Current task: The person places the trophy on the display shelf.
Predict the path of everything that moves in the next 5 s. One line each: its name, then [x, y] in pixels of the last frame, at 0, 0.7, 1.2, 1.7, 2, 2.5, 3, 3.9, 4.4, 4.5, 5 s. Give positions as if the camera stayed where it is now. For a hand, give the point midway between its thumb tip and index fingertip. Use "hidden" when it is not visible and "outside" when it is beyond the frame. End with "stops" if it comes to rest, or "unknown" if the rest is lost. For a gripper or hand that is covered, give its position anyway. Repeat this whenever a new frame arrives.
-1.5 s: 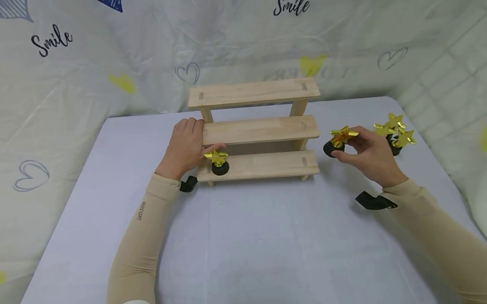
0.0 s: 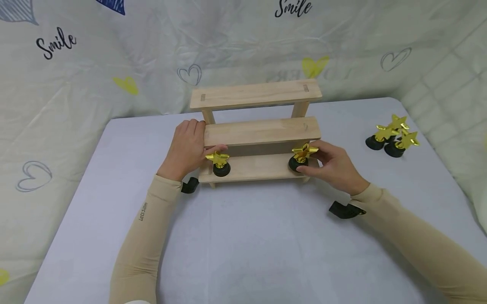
right hand: [308, 162] [303, 164] [302, 165] [303, 165] [303, 165] [330, 162] [372, 136] [418, 118] [415, 127] [413, 129] [408, 136]

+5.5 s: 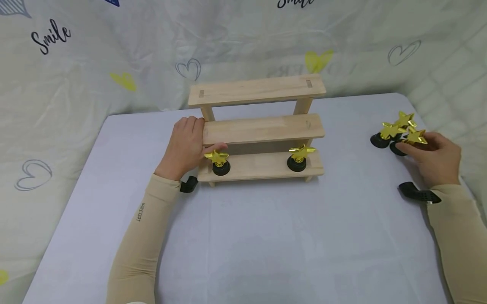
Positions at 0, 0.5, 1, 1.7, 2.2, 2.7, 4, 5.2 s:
gold star trophy with black base: [408, 141] [408, 142] [408, 141] [413, 139] [422, 135] [418, 132] [429, 125] [358, 105]
right hand: [413, 141] [411, 144] [411, 146] [415, 139] [423, 133] [420, 133] [433, 127] [366, 111]

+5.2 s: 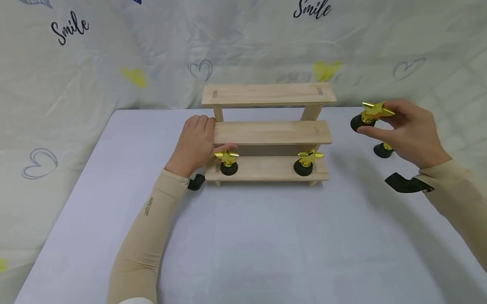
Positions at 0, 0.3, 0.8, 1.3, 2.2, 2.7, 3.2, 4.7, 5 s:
gold star trophy with black base: [370, 117] [353, 115] [328, 115] [303, 119] [268, 116] [247, 118] [229, 120] [225, 124] [225, 124]
right hand: [374, 121] [357, 122] [334, 121] [308, 124] [272, 120] [251, 124] [234, 126] [228, 128] [228, 128]

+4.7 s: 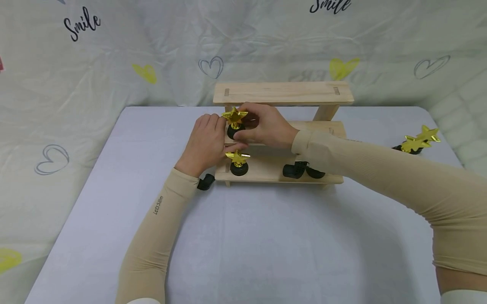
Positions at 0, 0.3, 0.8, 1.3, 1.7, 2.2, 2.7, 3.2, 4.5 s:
right hand: [240, 128] [240, 127] [242, 127] [243, 127] [262, 131] [322, 102] [393, 76] [452, 68] [450, 121]

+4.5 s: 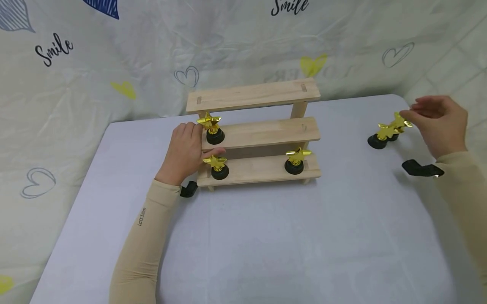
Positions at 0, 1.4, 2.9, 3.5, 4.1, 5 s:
gold star trophy with black base: [397, 127] [396, 126] [399, 127] [401, 127] [406, 124] [412, 117]
right hand: [417, 106] [404, 124] [399, 131] [402, 132] [405, 127] [413, 118]

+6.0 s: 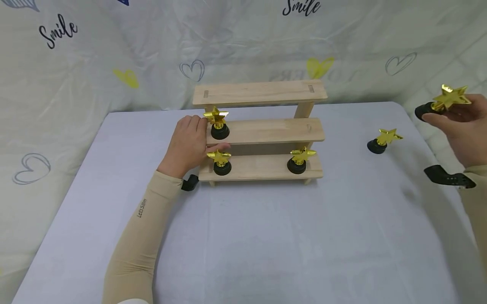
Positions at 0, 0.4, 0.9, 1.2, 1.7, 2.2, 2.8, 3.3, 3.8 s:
gold star trophy with black base: [441, 103] [433, 96] [409, 97] [391, 99] [362, 101] [335, 103] [315, 114] [304, 120] [302, 120]
right hand: [443, 104] [434, 97] [409, 103] [393, 107] [364, 108] [337, 109] [319, 119] [309, 125] [307, 127]

